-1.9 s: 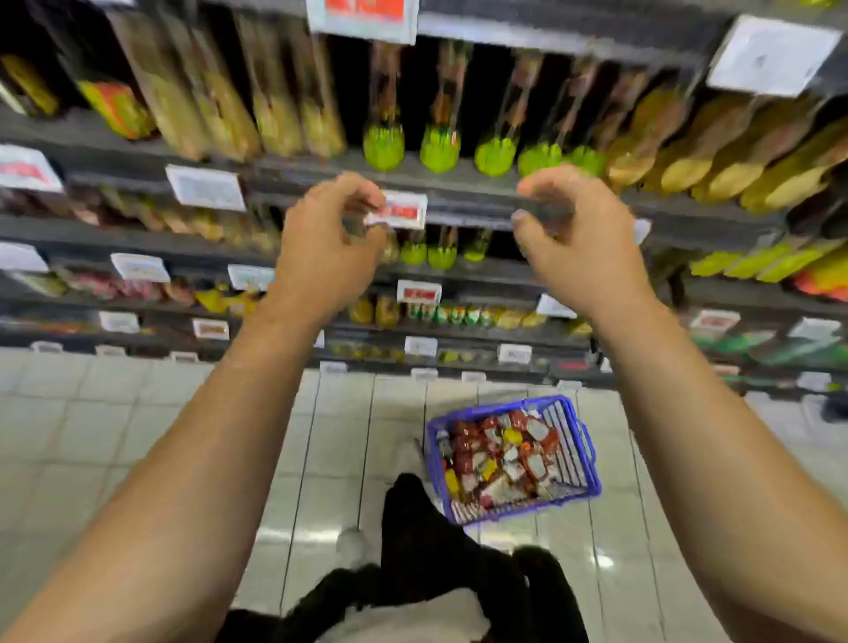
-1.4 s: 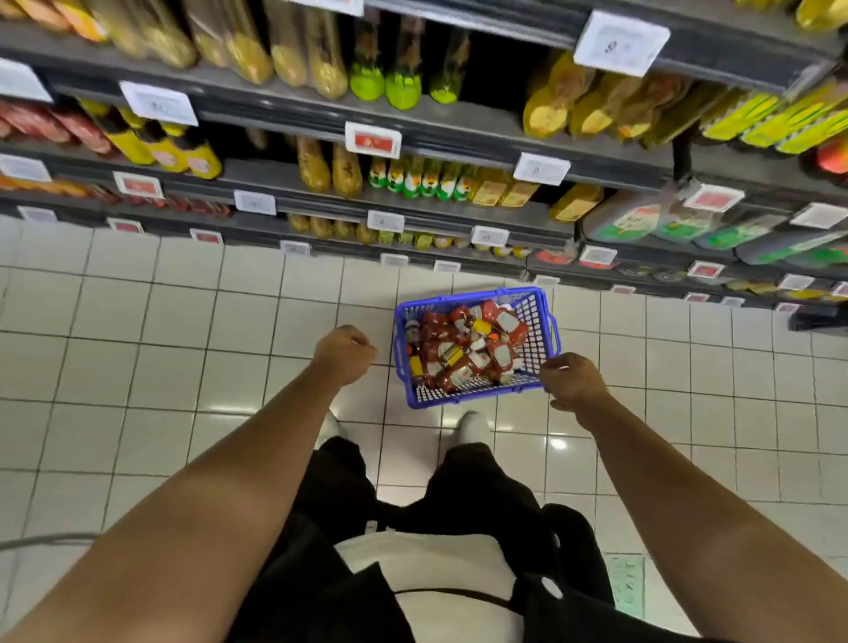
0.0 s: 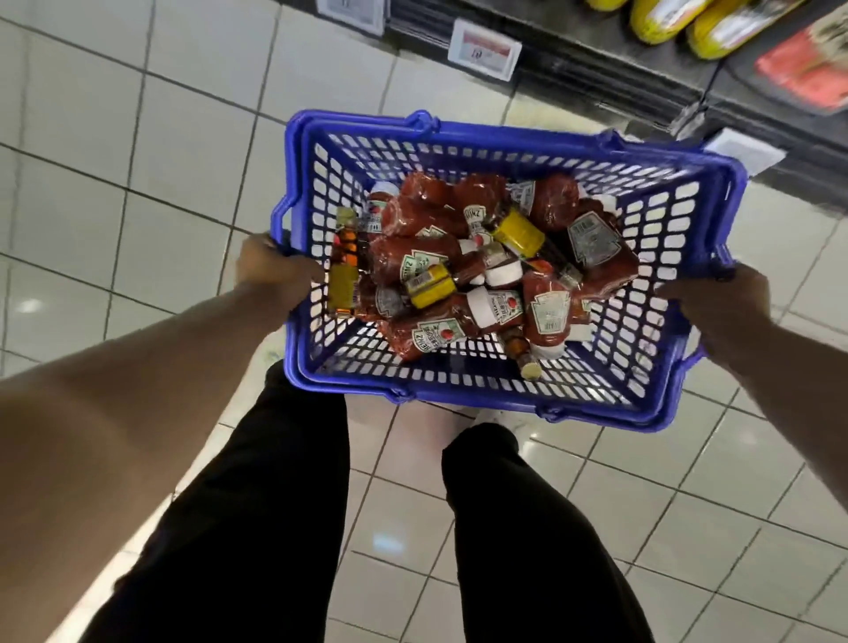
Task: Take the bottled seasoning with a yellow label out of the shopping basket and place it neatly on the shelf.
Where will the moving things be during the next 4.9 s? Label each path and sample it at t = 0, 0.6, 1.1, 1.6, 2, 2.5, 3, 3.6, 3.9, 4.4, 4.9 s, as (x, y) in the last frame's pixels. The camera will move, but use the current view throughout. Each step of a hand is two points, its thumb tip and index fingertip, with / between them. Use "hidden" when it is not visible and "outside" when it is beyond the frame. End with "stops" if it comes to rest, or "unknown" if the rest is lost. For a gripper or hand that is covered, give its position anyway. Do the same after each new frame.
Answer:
blue shopping basket: (504, 272) (250, 485) outside outside (28, 57) (104, 63) (35, 19) (35, 19) (35, 19) (35, 19) hidden
yellow-label bottle with gold cap: (440, 281) (440, 281) (440, 281) (440, 281) (440, 281) (440, 281) (210, 146) (233, 143) (117, 44) hidden hidden
yellow-label bottle with gold cap: (530, 243) (530, 243) (530, 243) (530, 243) (530, 243) (530, 243) (214, 82) (260, 104) outside hidden hidden
left hand: (323, 279)/(307, 263) outside outside outside outside outside (70, 98)/(85, 54) (56, 79)/(89, 60) outside unknown
right hand: (653, 290)/(678, 278) outside (418, 473)/(495, 453) (121, 177)/(214, 201) (230, 147)/(260, 144) (250, 109)/(307, 134) (115, 48)/(106, 79) (140, 22)/(153, 58) outside unknown

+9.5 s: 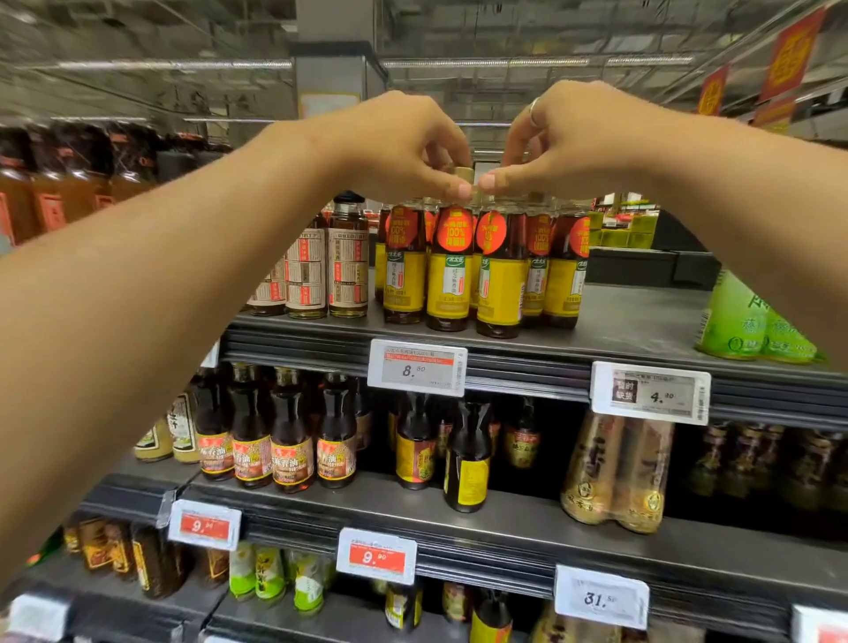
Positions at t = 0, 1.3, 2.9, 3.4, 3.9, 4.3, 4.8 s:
yellow-label bottle with gold cap: hidden hidden hidden hidden outside outside (590, 300)
yellow-label bottle with gold cap: hidden hidden outside outside outside outside (799, 404)
left hand: (471, 189)/(467, 170) (483, 255)/(487, 237) unknown
right hand: (476, 176)/(508, 174) (586, 273)/(585, 257) outside outside outside outside (813, 255)/(755, 322)

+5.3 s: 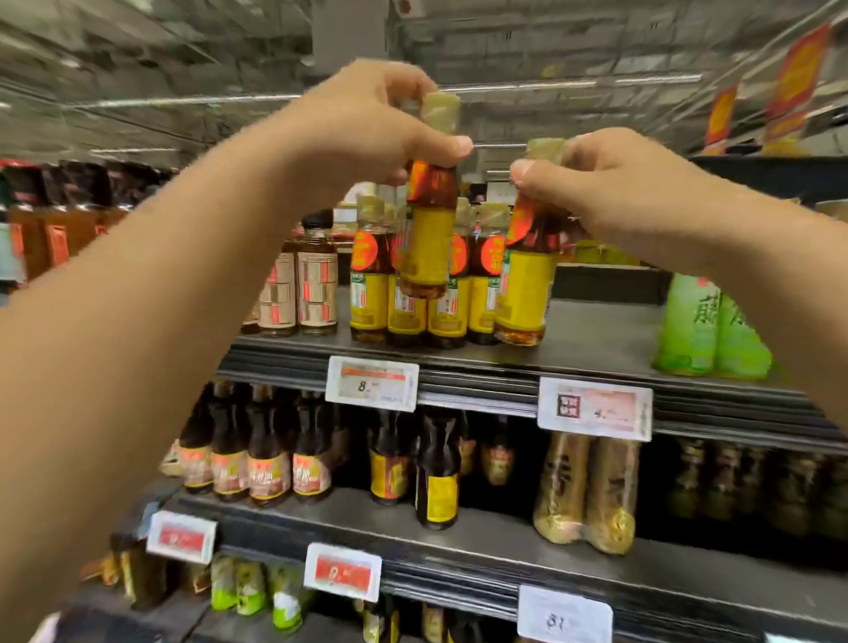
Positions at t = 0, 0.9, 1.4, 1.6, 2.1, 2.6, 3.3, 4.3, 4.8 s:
yellow-label bottle with gold cap: (429, 206) (500, 259) (491, 278) (490, 279) (490, 280) (490, 279) (497, 287) stops
yellow-label bottle with gold cap: (530, 248) (554, 283) (547, 283) (542, 283) (532, 283) (535, 281) (540, 290) stops
left hand: (474, 146)/(456, 131) (545, 228)/(534, 203) (514, 256)/(514, 232) (516, 245)/(520, 223) (493, 224)/(516, 207) (515, 213)/(508, 196) (399, 290)/(366, 231) (392, 325)/(363, 283) (360, 525)/(358, 509)
right hand: (508, 164)/(522, 210) (526, 222)/(540, 242) (521, 222)/(537, 232) (525, 227)/(540, 217) (531, 209)/(520, 195) (529, 213)/(516, 200) (482, 311)/(574, 230) (484, 319)/(543, 274) (465, 542)/(476, 523)

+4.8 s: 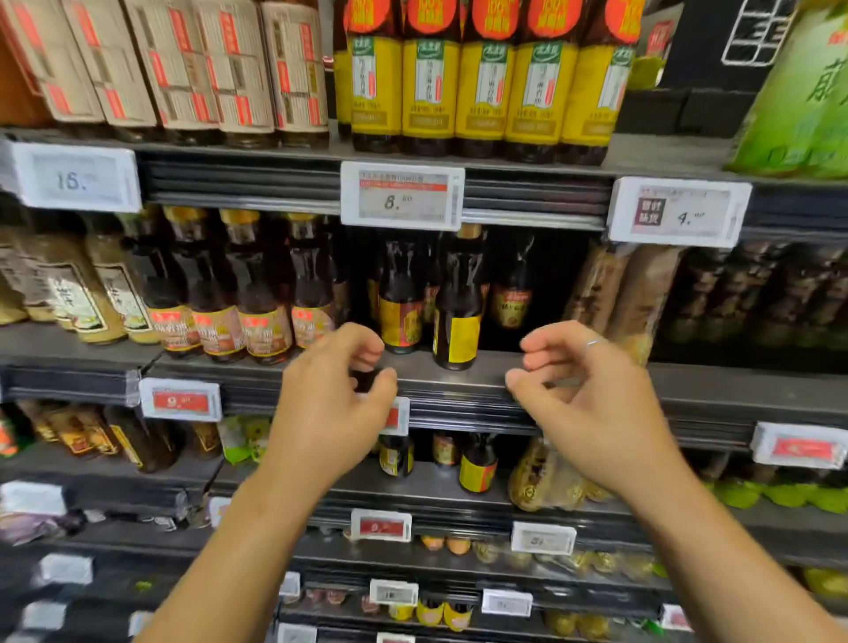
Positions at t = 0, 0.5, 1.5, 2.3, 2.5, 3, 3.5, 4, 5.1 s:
small dark bottle with yellow and red label: (458, 301) (450, 303) (459, 297) (453, 298) (451, 298) (449, 300) (443, 296) (439, 308) (439, 308)
left hand: (387, 368)/(385, 353) (370, 354)/(363, 331) (423, 349)/(391, 307) (414, 338)/(375, 333) (415, 335)/(378, 326) (409, 333)/(378, 314) (407, 330)/(378, 323) (359, 306)/(371, 285) outside
right hand: (510, 372)/(521, 352) (431, 322)/(474, 301) (435, 345)/(472, 333) (431, 343)/(462, 309) (433, 344)/(461, 327) (440, 339)/(467, 349) (435, 335)/(470, 346) (455, 338)/(451, 334) outside

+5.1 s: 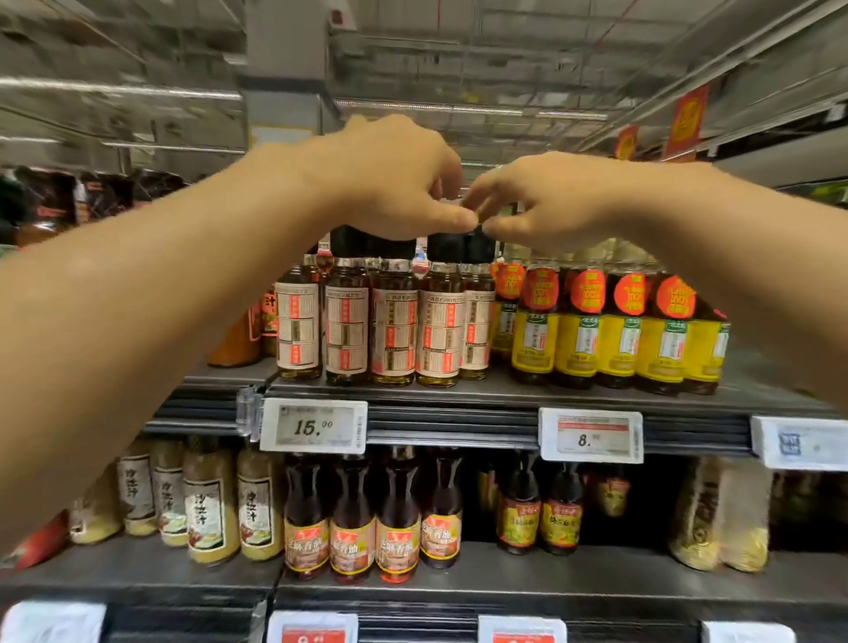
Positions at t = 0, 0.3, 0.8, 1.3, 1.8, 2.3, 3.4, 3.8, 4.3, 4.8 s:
left hand: (485, 218)/(455, 198) (493, 237)/(451, 228) (466, 236)/(475, 225) (456, 250)/(461, 227) (443, 251)/(463, 237) (452, 258)/(470, 238) (383, 212)/(393, 191) (364, 258)/(360, 225) (357, 254)/(358, 237) (356, 251)/(360, 222)
right hand: (481, 228)/(457, 211) (466, 239)/(452, 227) (461, 231)/(474, 231) (468, 247)/(471, 233) (463, 263)/(477, 254) (459, 252)/(488, 250) (407, 219)/(400, 183) (379, 273)/(378, 234) (377, 289)/(372, 256) (385, 287)/(377, 253)

